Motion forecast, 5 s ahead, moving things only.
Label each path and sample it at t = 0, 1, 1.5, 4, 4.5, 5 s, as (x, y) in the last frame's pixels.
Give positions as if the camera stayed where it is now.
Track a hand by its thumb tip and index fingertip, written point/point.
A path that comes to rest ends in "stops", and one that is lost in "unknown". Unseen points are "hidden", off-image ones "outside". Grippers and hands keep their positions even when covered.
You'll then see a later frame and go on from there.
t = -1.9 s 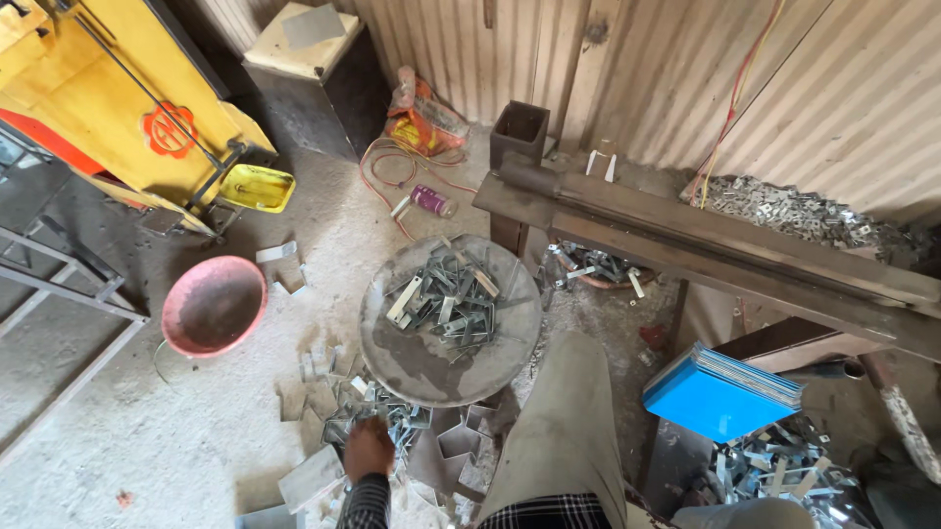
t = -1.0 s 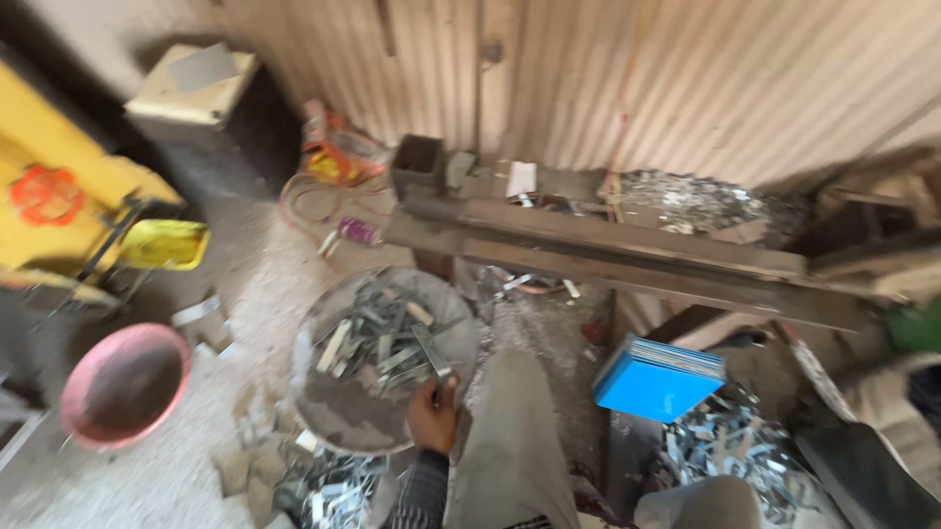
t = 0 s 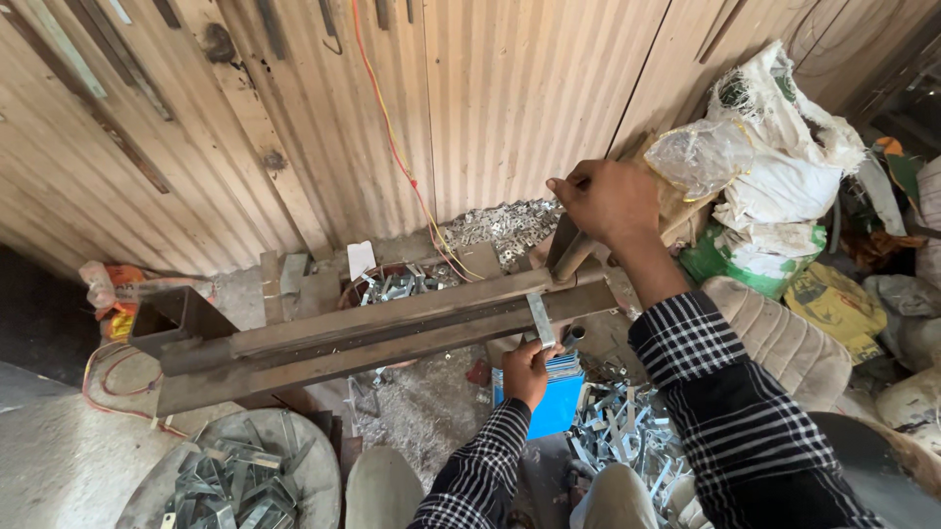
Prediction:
galvanized metal strip: (541, 320) (609, 335) (551, 329) hidden hidden hidden
galvanized metal strip: hidden hidden hidden hidden (289, 522) (314, 429)
left hand: (543, 347)/(556, 344) (589, 340)/(592, 326) (562, 368)/(563, 365) (287, 494)/(280, 502) (302, 521)/(279, 528) (343, 471)/(348, 465)
right hand: (552, 186)/(572, 189) (554, 176)/(577, 168) (552, 181)/(572, 185) unknown

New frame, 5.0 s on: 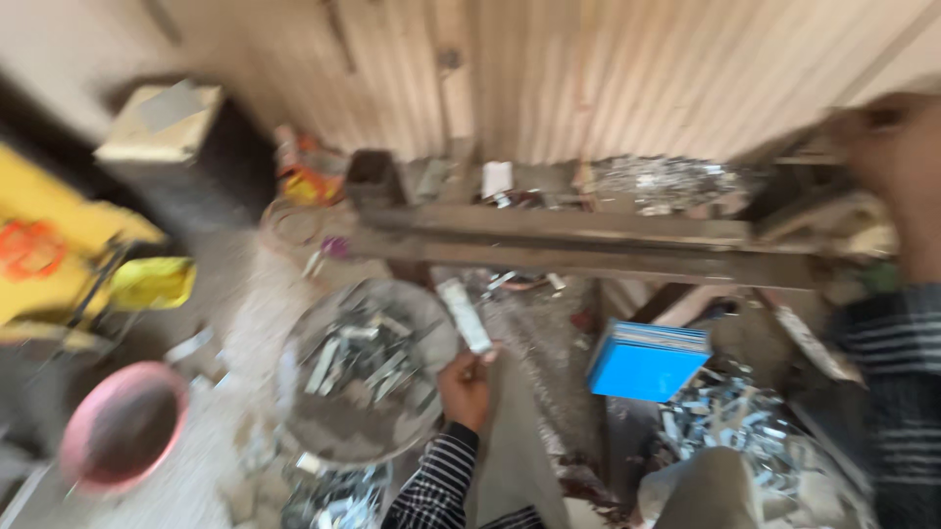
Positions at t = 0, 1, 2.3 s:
steel bender lever handle: (812, 216) (836, 225) (826, 222)
galvanized metal strip: (465, 316) (710, 285) (726, 301)
left hand: (482, 360)/(486, 356) (701, 315)/(702, 316) (731, 345)/(736, 342)
right hand: (827, 124)/(856, 134) (839, 166)/(861, 180) (843, 137)/(846, 146)

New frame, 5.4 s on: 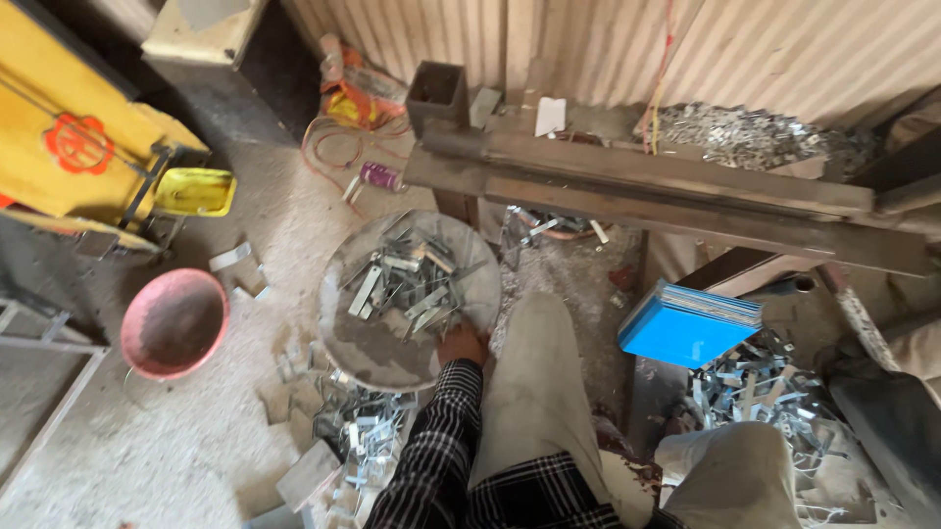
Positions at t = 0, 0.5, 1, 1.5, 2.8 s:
galvanized metal strip: hidden (640, 290) (834, 255) (825, 249) (828, 261)
left hand: (481, 332)/(461, 317) (647, 340)/(655, 332) (822, 297)/(828, 294) (821, 279)/(819, 271) (821, 305)/(826, 307)

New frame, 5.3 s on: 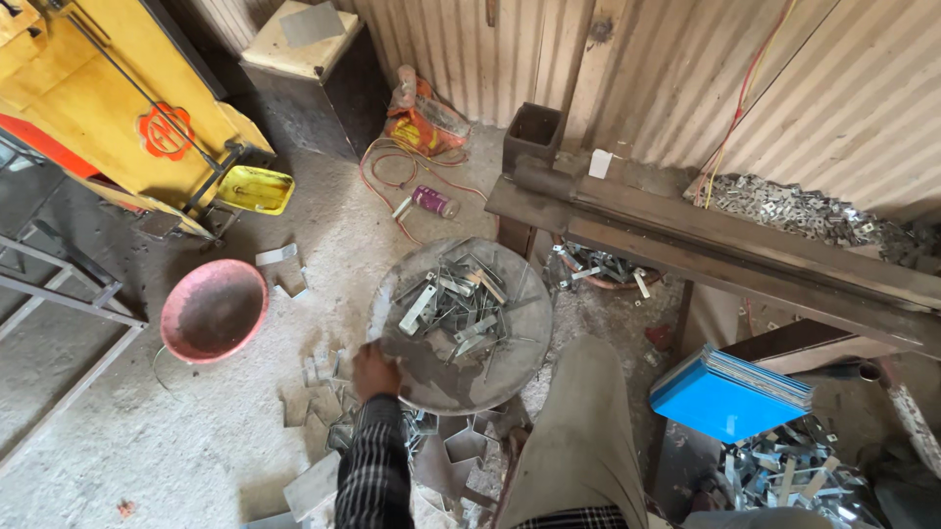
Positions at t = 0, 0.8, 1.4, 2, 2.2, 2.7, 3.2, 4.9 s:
galvanized metal strip: (418, 306) (475, 344) (916, 369) (906, 346) (937, 369) outside (937, 364) (432, 437)
left hand: (396, 359)/(380, 338) (493, 376)/(497, 372) (884, 407)/(902, 407) (889, 381)/(892, 373) (913, 397)/(914, 374) outside (924, 413)/(912, 407) (440, 435)/(427, 433)
right hand: (874, 228)/(875, 213) (905, 210)/(906, 195) outside outside outside outside outside unknown

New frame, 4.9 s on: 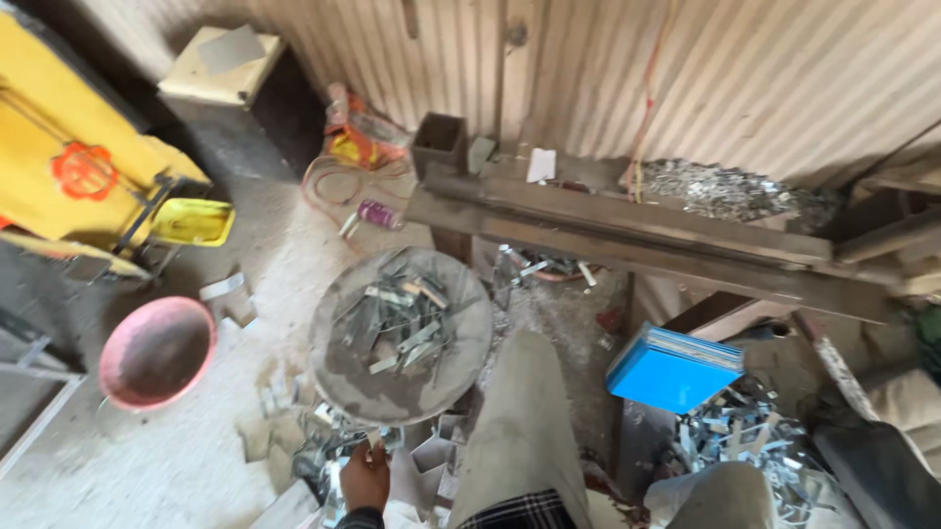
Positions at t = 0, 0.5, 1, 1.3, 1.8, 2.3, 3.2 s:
steel bender lever handle: hidden hidden (927, 245) (929, 248) outside outside outside
galvanized metal strip: hidden hidden (479, 317) (686, 351) (790, 313) (783, 311) (903, 398)
left hand: (383, 437)/(371, 437) (444, 350)/(428, 332) (479, 333)/(468, 325) (670, 396)/(679, 398) (771, 348)/(778, 346) (771, 343)/(772, 329) (899, 407)/(896, 400)

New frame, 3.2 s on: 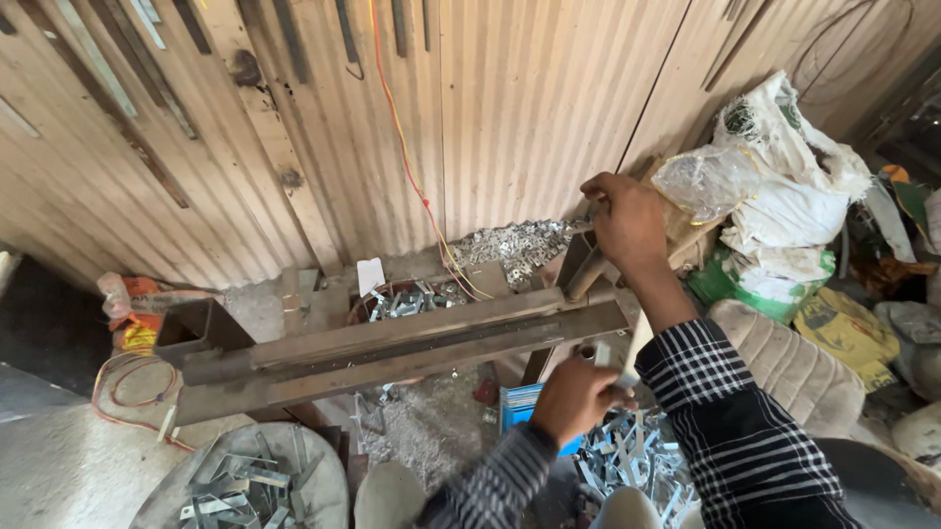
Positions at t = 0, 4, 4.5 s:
galvanized metal strip: hidden (334, 506) (563, 363)
left hand: (625, 392)/(623, 387) (353, 518)/(347, 501) (576, 404)/(587, 402)
right hand: (607, 198)/(586, 187) (615, 213)/(596, 208) (602, 205)/(592, 196)

